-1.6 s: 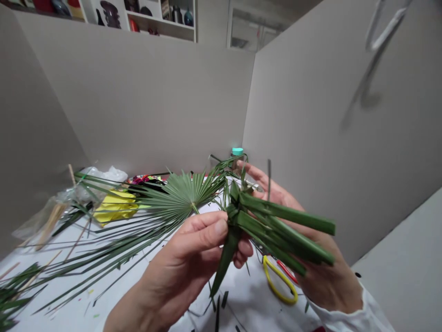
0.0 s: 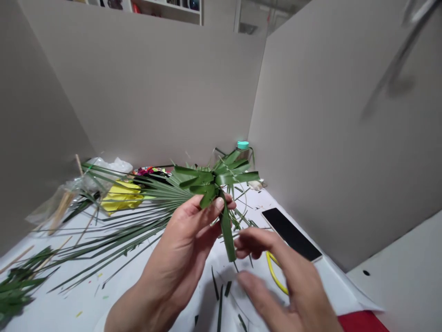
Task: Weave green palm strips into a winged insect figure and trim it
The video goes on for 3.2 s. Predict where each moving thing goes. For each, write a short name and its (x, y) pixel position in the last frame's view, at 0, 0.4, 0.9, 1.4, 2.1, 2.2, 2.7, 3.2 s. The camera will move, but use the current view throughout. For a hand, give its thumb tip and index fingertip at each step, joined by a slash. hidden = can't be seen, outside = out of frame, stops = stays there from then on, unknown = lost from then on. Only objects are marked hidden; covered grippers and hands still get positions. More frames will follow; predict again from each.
woven green palm insect figure: (218, 183) (218, 183) (235, 185) (244, 197) (239, 195) (239, 195) (240, 194) (251, 197)
left hand: (231, 193)/(233, 201) (235, 194)/(232, 192) (253, 207)/(249, 192) (264, 222)/(251, 203) (248, 206)/(235, 191) (246, 206)/(233, 191) (238, 210)/(232, 194) (223, 221)/(233, 198)
right hand: (242, 262)/(242, 240) (246, 258)/(239, 256) (283, 250)/(280, 262) (310, 231)/(303, 238) (294, 238)/(291, 236) (288, 239)/(287, 235) (284, 232)/(280, 236) (268, 236)/(261, 242)

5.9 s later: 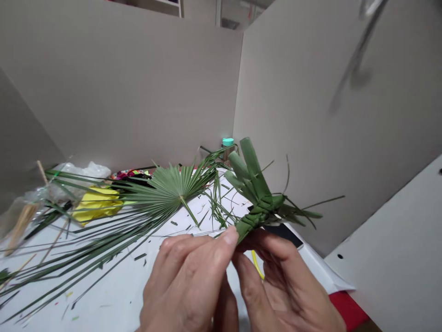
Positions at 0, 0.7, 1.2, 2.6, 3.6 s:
woven green palm insect figure: (261, 210) (257, 200) (244, 202) (225, 202) (225, 202)
left hand: (217, 271)/(248, 230) (217, 219)/(213, 217) (236, 244)/(230, 223) (233, 230)/(221, 238) (232, 223)/(223, 230)
right hand: (238, 254)/(238, 239) (252, 241)/(251, 240) (244, 245)/(241, 223) (235, 255)/(239, 222) (235, 252)/(243, 204)

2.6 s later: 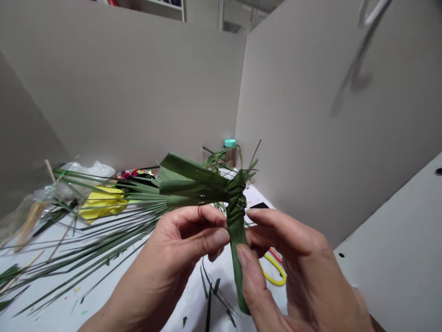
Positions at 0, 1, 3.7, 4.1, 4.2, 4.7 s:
woven green palm insect figure: (235, 196) (235, 197) (215, 183) (225, 185) (226, 187) (224, 190)
scissors with yellow and red handles: (271, 261) (271, 261) (277, 221) (254, 199) (254, 201) (249, 208)
left hand: (244, 221)/(231, 230) (242, 215)/(233, 222) (220, 208)/(213, 209) (218, 209)/(218, 208) stops
right hand: (245, 245)/(249, 214) (243, 245)/(253, 198) (249, 247)/(256, 216) (220, 222)/(229, 193) (221, 223)/(230, 195) (220, 225)/(226, 200)

